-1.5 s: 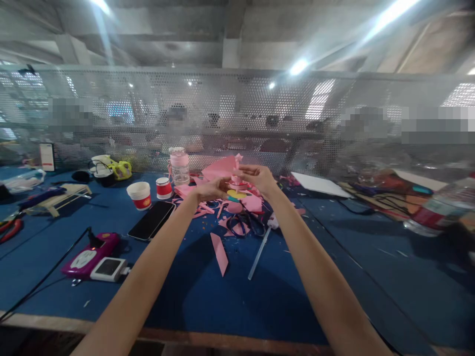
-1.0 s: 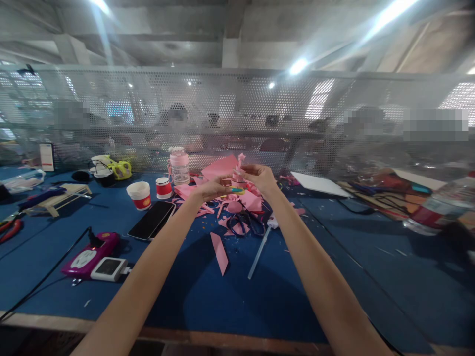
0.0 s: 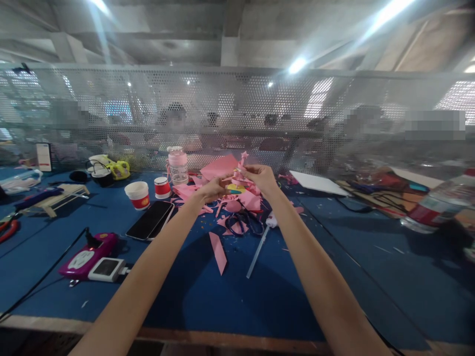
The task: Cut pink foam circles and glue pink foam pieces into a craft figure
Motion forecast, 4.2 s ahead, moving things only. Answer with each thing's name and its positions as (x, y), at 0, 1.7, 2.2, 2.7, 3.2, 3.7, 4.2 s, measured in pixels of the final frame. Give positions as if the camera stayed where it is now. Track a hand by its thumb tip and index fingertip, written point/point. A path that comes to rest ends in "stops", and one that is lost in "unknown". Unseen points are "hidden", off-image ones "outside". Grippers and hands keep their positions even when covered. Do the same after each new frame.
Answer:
pink foam figure with yellow base: (240, 173) (294, 197) stops
tall striped pink foam figure: hidden hidden hidden hidden (235, 142) (232, 159) (239, 154)
yellow foam disc: hidden hidden hidden hidden (232, 154) (235, 181) (234, 174)
left hand: (230, 194)/(237, 173) (234, 195)/(237, 187) (233, 174)/(238, 168) (243, 165)/(243, 163) (231, 154)/(233, 154) (233, 180)/(228, 181) (235, 184)/(233, 171)
right hand: (239, 171)/(239, 169) (287, 191)/(294, 190) (292, 193)/(304, 191) (273, 200)/(283, 202) (254, 177)/(263, 184) (235, 180)/(235, 177) (232, 170)/(237, 166)

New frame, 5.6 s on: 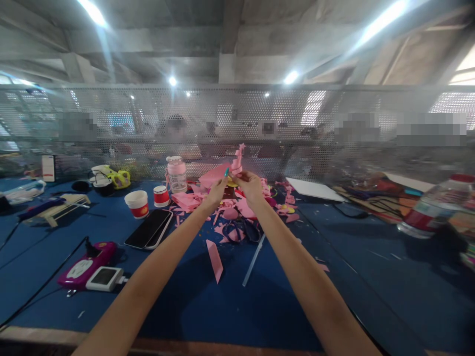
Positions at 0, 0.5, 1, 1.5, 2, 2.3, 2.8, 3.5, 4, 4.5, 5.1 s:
tall striped pink foam figure: (237, 161) (240, 160) (231, 164) (232, 166) (233, 166) (233, 166) (231, 163) (231, 206) (231, 221) (233, 220) (235, 222)
yellow foam disc: (232, 182) (233, 182) (231, 184) (229, 186) (227, 188) (226, 188) (225, 188) (220, 219) (218, 227) stops
left hand: (228, 174)/(234, 182) (227, 175)/(234, 179) (220, 175)/(230, 183) (220, 181)/(228, 188) (221, 180)/(228, 185) (220, 180)/(229, 183) (216, 178)/(227, 184) (222, 212)/(223, 221) (224, 222)/(222, 233) (220, 221)/(221, 233) (220, 219)/(222, 228)
right hand: (230, 175)/(235, 174) (231, 173)/(236, 172) (224, 178)/(227, 178) (224, 178)/(226, 180) (225, 179)/(227, 180) (225, 180)/(227, 180) (223, 177)/(226, 178) (223, 211)/(230, 223) (222, 223)/(223, 234) stops

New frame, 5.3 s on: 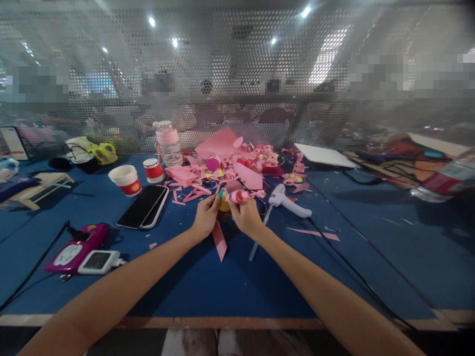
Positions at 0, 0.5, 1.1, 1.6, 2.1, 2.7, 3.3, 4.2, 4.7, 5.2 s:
tall striped pink foam figure: (240, 197) (240, 198) (239, 199) (235, 208) (238, 199) (238, 202) (239, 204) (256, 183) (255, 162) hidden
yellow foam disc: (224, 204) (223, 204) (222, 206) (220, 202) (220, 202) (220, 202) (219, 197) (220, 201) (216, 199) (197, 188)
left hand: (224, 195)/(225, 203) (223, 195)/(226, 203) (223, 195)/(224, 204) (225, 197)/(220, 211) (221, 194)/(223, 203) (222, 192)/(223, 200) (217, 189)/(221, 195) (224, 196)/(220, 195) (219, 193)/(218, 193) (199, 184)/(197, 184)
right hand: (229, 197)/(224, 203) (228, 198)/(224, 204) (228, 198)/(226, 205) (224, 205)/(227, 210) (227, 198)/(230, 207) (227, 201)/(233, 208) (226, 201)/(236, 209) (250, 183)/(249, 197) (249, 167)/(253, 173) unknown

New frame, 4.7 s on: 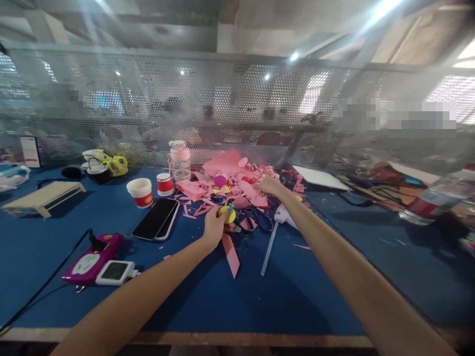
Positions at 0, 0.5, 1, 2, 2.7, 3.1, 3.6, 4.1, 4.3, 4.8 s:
yellow foam disc: (226, 215) (208, 203) (206, 202) (235, 204) (243, 209) (238, 212) (233, 216) (217, 208) (214, 212) (225, 213)
pink foam circle: (241, 202) (241, 202) (241, 202) (245, 205) hidden hidden (234, 221) (232, 213) (237, 206) (243, 202)
left hand: (230, 209)/(228, 209) (211, 199)/(208, 199) (202, 199)/(204, 197) (229, 212)/(235, 196) (243, 221)/(225, 190) (236, 218)/(232, 201) (229, 213)/(229, 209) (215, 202)/(214, 201) (212, 205)/(213, 202) (225, 207)/(222, 204)

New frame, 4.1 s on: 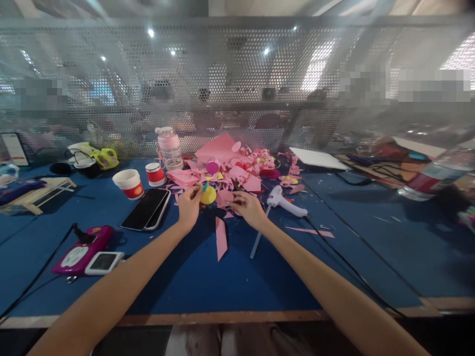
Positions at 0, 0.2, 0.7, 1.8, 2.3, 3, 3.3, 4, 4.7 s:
yellow foam disc: (208, 195) (205, 199) (214, 199) (239, 237) (238, 237) (238, 237) (239, 236) (213, 199) (219, 201)
pink foam circle: (224, 199) (229, 191) (234, 187) (236, 186) (233, 186) (238, 175) hidden hidden hidden
slanted pink foam strip: (221, 238) (221, 238) (221, 238) (221, 238) (190, 191) (205, 194) (190, 186) stops
white hot glue gun: (279, 199) (279, 199) (279, 199) (279, 199) (279, 199) (277, 198) (276, 198) (282, 176) (254, 198)
left hand: (204, 189)/(205, 188) (203, 192)/(204, 189) (213, 193)/(212, 190) (233, 236)/(235, 211) (207, 193)/(204, 184) (206, 200)/(202, 182) (244, 242)/(240, 211) (220, 204)/(215, 190) (226, 209)/(219, 189)
right hand: (228, 204)/(229, 195) (233, 198)/(235, 191) (239, 194)/(241, 185) (241, 193)/(244, 184) (237, 194)/(240, 185) (268, 198)/(272, 180) (281, 210)/(288, 193) (279, 186)/(281, 184) (250, 203)/(248, 212)

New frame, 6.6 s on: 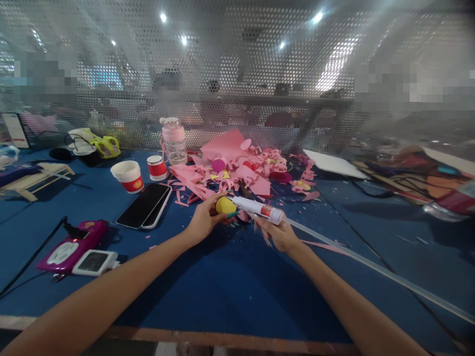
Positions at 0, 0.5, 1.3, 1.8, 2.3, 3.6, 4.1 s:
yellow foam disc: (226, 206) (225, 205) (223, 202) (222, 202) (221, 200) (219, 197) (218, 196)
left hand: (231, 214)/(228, 191) (230, 215)/(226, 193) (229, 212)/(225, 191) (229, 210)/(224, 189) (226, 204)/(221, 187) (220, 197)/(218, 184) (219, 196)/(217, 184)
right hand: (252, 215)/(251, 219) (253, 216)/(252, 218) (254, 214)/(253, 218) (255, 214)/(253, 217) (255, 214)/(255, 218) (254, 216)/(253, 222) (253, 219)/(256, 228)

